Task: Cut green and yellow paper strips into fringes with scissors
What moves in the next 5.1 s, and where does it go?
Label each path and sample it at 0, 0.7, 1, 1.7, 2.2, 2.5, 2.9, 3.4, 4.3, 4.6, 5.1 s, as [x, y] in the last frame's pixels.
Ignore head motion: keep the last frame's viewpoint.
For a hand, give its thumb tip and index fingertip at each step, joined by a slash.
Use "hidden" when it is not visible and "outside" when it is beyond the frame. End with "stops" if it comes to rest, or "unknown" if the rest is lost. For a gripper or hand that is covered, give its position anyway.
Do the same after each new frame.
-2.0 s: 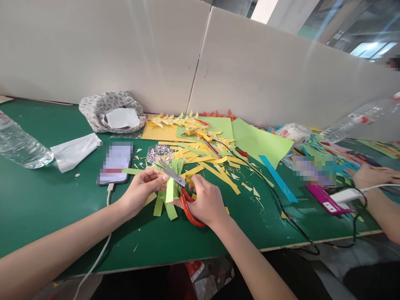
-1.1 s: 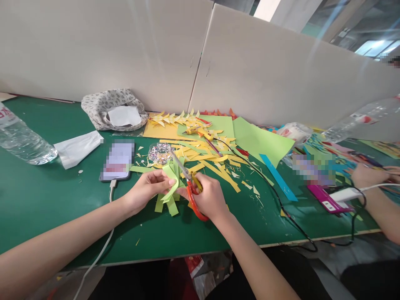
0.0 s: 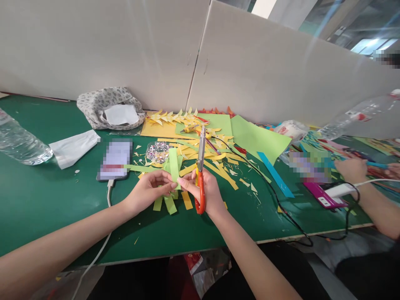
red-handled scissors: [200, 171] [183, 187] [183, 187] [184, 186] [184, 187] [183, 185] [184, 185] [184, 184] [216, 159] stops
light green paper strip: [174, 169] [150, 151] [148, 151] [149, 152] [147, 153] [148, 152] [150, 152] [151, 152] [175, 169] [177, 173] [177, 173]
left hand: [177, 184]/[174, 182] [161, 165]/[158, 167] [162, 167]/[159, 169] [163, 167]/[160, 169] [163, 167]/[160, 169] [163, 167]/[161, 170] [164, 167]/[161, 169] [164, 168]/[161, 169] [173, 183]/[170, 173] [170, 180]/[169, 172] [168, 186]/[183, 164]
right hand: [180, 181]/[192, 179] [176, 189]/[189, 183] [176, 189]/[188, 183] [175, 189]/[188, 183] [175, 189]/[190, 187] [176, 190]/[191, 188] [176, 190]/[193, 188] [175, 189]/[194, 188] [214, 163]/[220, 164] [207, 162]/[213, 160] [215, 167]/[216, 163]

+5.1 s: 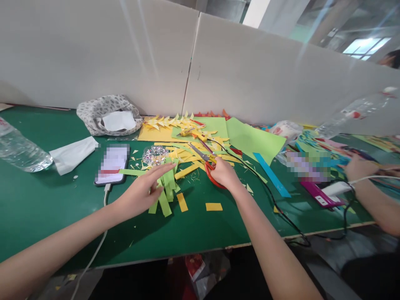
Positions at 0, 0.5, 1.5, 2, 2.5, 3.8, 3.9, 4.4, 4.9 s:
red-handled scissors: [208, 162] [224, 152] [188, 175] [201, 168] [199, 169] [205, 166] [204, 166] [204, 165] [208, 165]
yellow paper strip: hidden [217, 166] [164, 173] [180, 176] [179, 181] [181, 188] stops
left hand: [162, 189]/[176, 167] [174, 192]/[183, 168] [177, 175]/[178, 177] [181, 194]/[175, 175] [180, 188]/[177, 174] [181, 185]/[181, 187] [179, 183]/[179, 187] [183, 191]/[181, 193] [183, 194]/[181, 193]
right hand: [210, 169]/[212, 165] [213, 156]/[216, 156] [173, 185]/[182, 179] [183, 179]/[194, 174] [184, 178]/[193, 175] [184, 178]/[197, 172] [182, 179]/[196, 173] [183, 179]/[196, 172] [187, 175]/[199, 172]

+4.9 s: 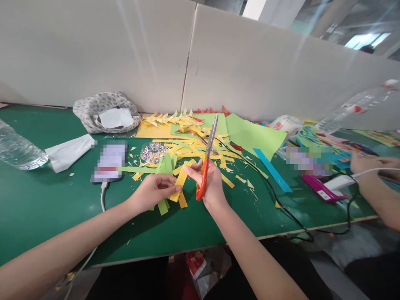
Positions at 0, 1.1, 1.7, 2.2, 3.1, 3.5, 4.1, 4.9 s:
red-handled scissors: [207, 158] [215, 155] [221, 153] [219, 151] [177, 178] [177, 178] stops
yellow paper strip: [180, 182] [186, 177] [187, 170] [188, 178] [153, 149] stops
left hand: [182, 189]/[181, 188] [182, 193]/[181, 187] [179, 183]/[179, 174] [181, 185]/[183, 181] [161, 161]/[158, 160] [162, 161]/[160, 160] stops
right hand: [185, 169]/[198, 166] [194, 162]/[205, 163] [200, 158]/[210, 160] [197, 162]/[209, 159] [168, 185]/[184, 178] [170, 184]/[185, 178] [170, 183]/[188, 181] [169, 183]/[189, 183]

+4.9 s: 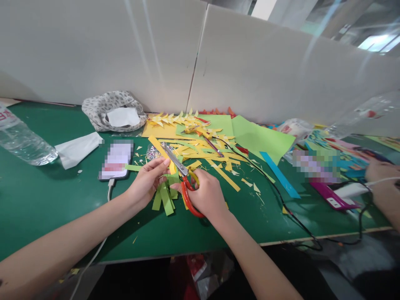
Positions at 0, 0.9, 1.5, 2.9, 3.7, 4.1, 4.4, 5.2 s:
red-handled scissors: [186, 178] [209, 168] [219, 162] [212, 162] [224, 150] [216, 158] [218, 160] [214, 153]
yellow paper strip: [161, 151] [187, 185] [190, 169] [186, 185] [181, 176] stops
yellow paper strip: hidden [230, 179] [230, 179] [230, 179] [230, 179] [222, 180] [216, 180] [198, 182]
left hand: [170, 161]/[168, 161] [178, 169]/[182, 171] [178, 170]/[177, 177] [188, 193]/[184, 193] [180, 176]/[175, 172] [176, 174]/[178, 153] [175, 175]/[180, 157] [179, 177]/[182, 158]
right hand: [175, 184]/[195, 185] [185, 181]/[199, 175] [198, 171]/[210, 167] [192, 174]/[203, 170] [222, 154]/[224, 152] [222, 165]/[221, 161] [225, 168]/[223, 164] [194, 170]/[205, 161]

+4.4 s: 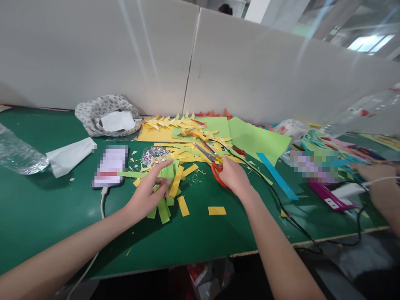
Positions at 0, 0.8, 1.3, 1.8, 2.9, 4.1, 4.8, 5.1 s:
red-handled scissors: [214, 163] [209, 157] [207, 161] [206, 162] [191, 172] [191, 172] [185, 176] [195, 171]
yellow paper strip: [212, 185] [193, 188] [190, 193] [178, 189] [170, 176] [168, 175] [166, 181] [172, 178]
left hand: [170, 181]/[174, 162] [174, 183]/[177, 163] [174, 180]/[176, 181] [175, 180]/[178, 185] [173, 177]/[168, 168] [171, 176]/[166, 167] [163, 165]/[161, 167] [160, 162]/[159, 163]
right hand: [222, 171]/[219, 167] [190, 175]/[201, 165] [187, 179]/[199, 169] [180, 178]/[197, 170] [171, 191]/[186, 179] [172, 193]/[184, 181] [173, 198]/[181, 185] [181, 188]/[190, 180]

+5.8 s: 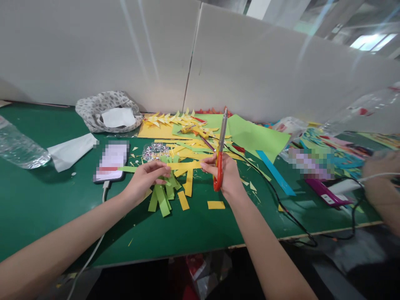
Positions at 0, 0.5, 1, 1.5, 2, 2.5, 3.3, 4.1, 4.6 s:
red-handled scissors: [221, 152] [221, 153] [223, 150] [219, 151] [210, 163] [214, 159] [211, 159] [213, 159] [216, 157]
yellow paper strip: [184, 166] [186, 166] [190, 190] stops
yellow paper strip: hidden hidden hidden hidden [177, 180] [182, 173] [181, 176] [183, 171] [184, 169]
left hand: [170, 167]/[168, 168] [168, 165]/[166, 167] [171, 171]/[169, 167] [168, 169]/[170, 159] [174, 180]/[179, 165] [178, 190]/[173, 184] [174, 181]/[166, 188] [174, 170]/[170, 166] [172, 168]/[170, 169]
right hand: [200, 163]/[212, 158] [203, 165]/[214, 159] [226, 156]/[228, 153] [223, 159]/[224, 156] [184, 190]/[195, 175] [192, 173]/[204, 165] [190, 175]/[204, 166] [194, 168]/[206, 165] [196, 166]/[210, 163]

